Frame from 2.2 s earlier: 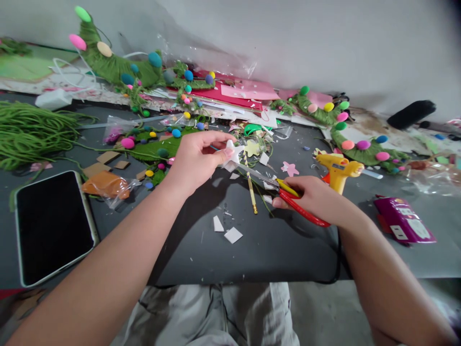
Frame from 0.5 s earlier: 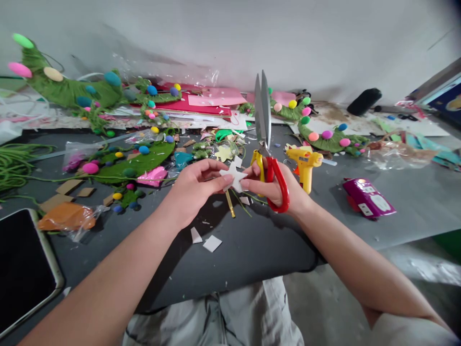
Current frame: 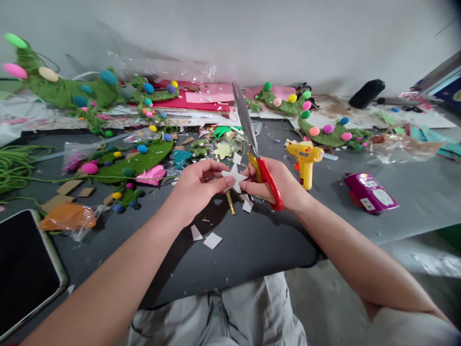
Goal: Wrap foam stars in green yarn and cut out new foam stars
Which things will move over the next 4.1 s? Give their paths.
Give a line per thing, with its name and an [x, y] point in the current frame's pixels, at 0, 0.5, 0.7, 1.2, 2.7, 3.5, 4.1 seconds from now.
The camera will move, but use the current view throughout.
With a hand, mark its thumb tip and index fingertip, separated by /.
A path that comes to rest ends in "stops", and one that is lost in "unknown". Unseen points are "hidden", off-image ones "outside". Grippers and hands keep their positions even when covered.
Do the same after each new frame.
white foam star: [236, 178] [236, 179] [218, 166] [175, 133] [181, 138] [190, 142] [189, 143]
scissors with red and yellow handles: [254, 153] [249, 160] [255, 155] [247, 167] [247, 168] [243, 169] [243, 169]
left hand: [242, 179]/[230, 172] [244, 183]/[230, 175] [225, 169]/[215, 162] [180, 136]/[162, 132] [191, 143]/[182, 142] [198, 148]/[190, 141] [198, 149]/[190, 143]
right hand: [239, 190]/[251, 178] [242, 192]/[253, 179] [244, 185]/[255, 176] [236, 188]/[263, 184] [235, 185]/[261, 185] [233, 189]/[259, 190] [232, 189]/[260, 190]

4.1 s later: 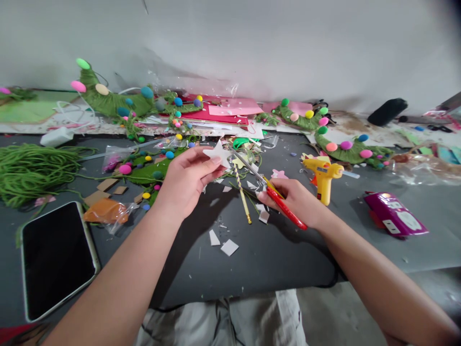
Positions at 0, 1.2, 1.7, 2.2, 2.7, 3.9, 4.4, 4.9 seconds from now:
white foam star: [218, 154] [223, 160] [224, 161] [221, 158] [223, 160] [224, 160] [220, 157] [219, 156]
left hand: [227, 159]/[218, 153] [232, 162]/[228, 151] [233, 164]/[230, 153] [229, 161]/[220, 153] [231, 163]/[222, 154] [232, 164]/[223, 156] [226, 161]/[219, 149] [225, 160]/[217, 150]

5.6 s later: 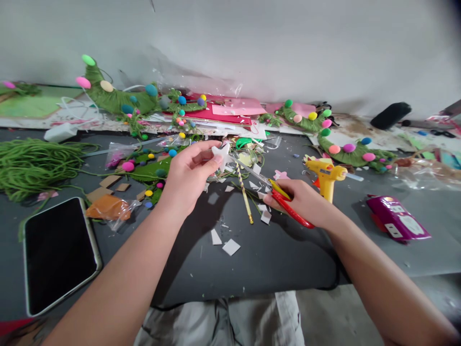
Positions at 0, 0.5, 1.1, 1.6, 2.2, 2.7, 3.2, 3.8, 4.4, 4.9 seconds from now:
white foam star: [222, 155] [221, 156] [225, 158] [257, 185] [247, 174] [258, 178] [246, 173] [226, 151] stops
scissors with red and yellow handles: [267, 183] [267, 183] [275, 173] [299, 157] [288, 159] [290, 160] [299, 156] [275, 171] [269, 179] [268, 179]
left hand: [228, 157]/[223, 145] [224, 159]/[221, 147] [230, 161]/[227, 148] [262, 185]/[251, 175] [251, 176]/[244, 165] [258, 182]/[248, 175] [249, 179]/[246, 164] [228, 160]/[219, 147] [232, 158]/[220, 146] [227, 157]/[220, 144]
right hand: [260, 201]/[286, 201] [259, 204]/[286, 203] [260, 190]/[280, 195] [264, 190]/[281, 186] [260, 188]/[275, 190] [255, 191]/[276, 185] [268, 177]/[286, 179] [261, 190]/[289, 193] [257, 198]/[282, 198] [258, 200]/[282, 199]

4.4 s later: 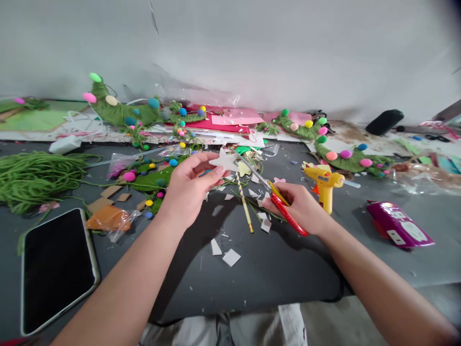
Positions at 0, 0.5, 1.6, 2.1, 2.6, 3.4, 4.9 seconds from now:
left hand: [230, 168]/[219, 157] [225, 167]/[219, 155] [221, 166]/[216, 149] stops

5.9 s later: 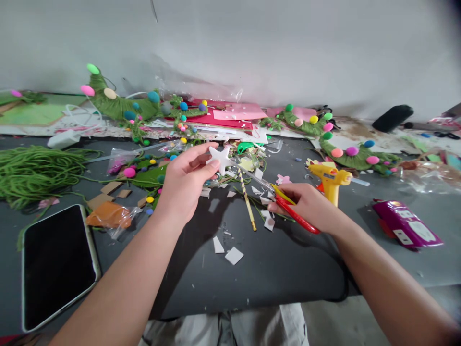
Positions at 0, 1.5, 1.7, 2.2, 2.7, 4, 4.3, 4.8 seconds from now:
white foam star: [220, 159] [222, 161] [223, 160] [224, 161] [256, 188] [248, 180] [241, 169] [238, 170]
scissors with red and yellow handles: [270, 188] [272, 188] [272, 188] [272, 188] [295, 162] [286, 174] [277, 183] [276, 180]
left hand: [224, 163]/[219, 145] [226, 165]/[223, 147] [226, 165]/[223, 148] [225, 165]/[222, 149] [258, 188]/[254, 178] [252, 181]/[250, 166] [245, 169]/[241, 154] [244, 168]/[237, 153]
right hand: [263, 209]/[291, 207] [265, 209]/[292, 207] [265, 209]/[292, 207] [264, 210]/[296, 205] [268, 194]/[287, 195] [267, 189]/[287, 192] [263, 199]/[288, 200] [261, 197]/[293, 196]

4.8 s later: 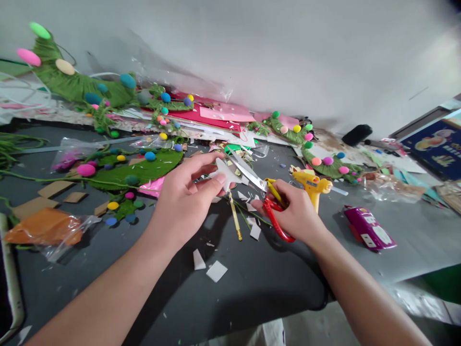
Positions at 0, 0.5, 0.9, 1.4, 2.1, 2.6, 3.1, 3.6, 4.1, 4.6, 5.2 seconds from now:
scissors with red and yellow handles: [264, 186] [263, 185] [262, 185] [261, 186] [261, 186] [261, 187] [265, 184] [262, 188] [261, 189] [272, 184] [275, 177]
left hand: [234, 173]/[226, 156] [229, 174]/[225, 157] [230, 173]/[224, 157] [229, 174]/[225, 160] [227, 174]/[224, 161] [228, 173]/[224, 160] [228, 173]/[223, 157] [227, 172]/[223, 152] [226, 174]/[221, 152] [227, 171]/[218, 157] [234, 180]/[229, 170]
right hand: [249, 204]/[280, 203] [250, 205]/[280, 201] [251, 206]/[280, 202] [250, 204]/[282, 204] [249, 205]/[281, 206] [248, 205]/[282, 206] [251, 204]/[283, 205] [250, 209]/[280, 207] [250, 210]/[283, 209] [256, 204]/[277, 206] [260, 187]/[274, 197]

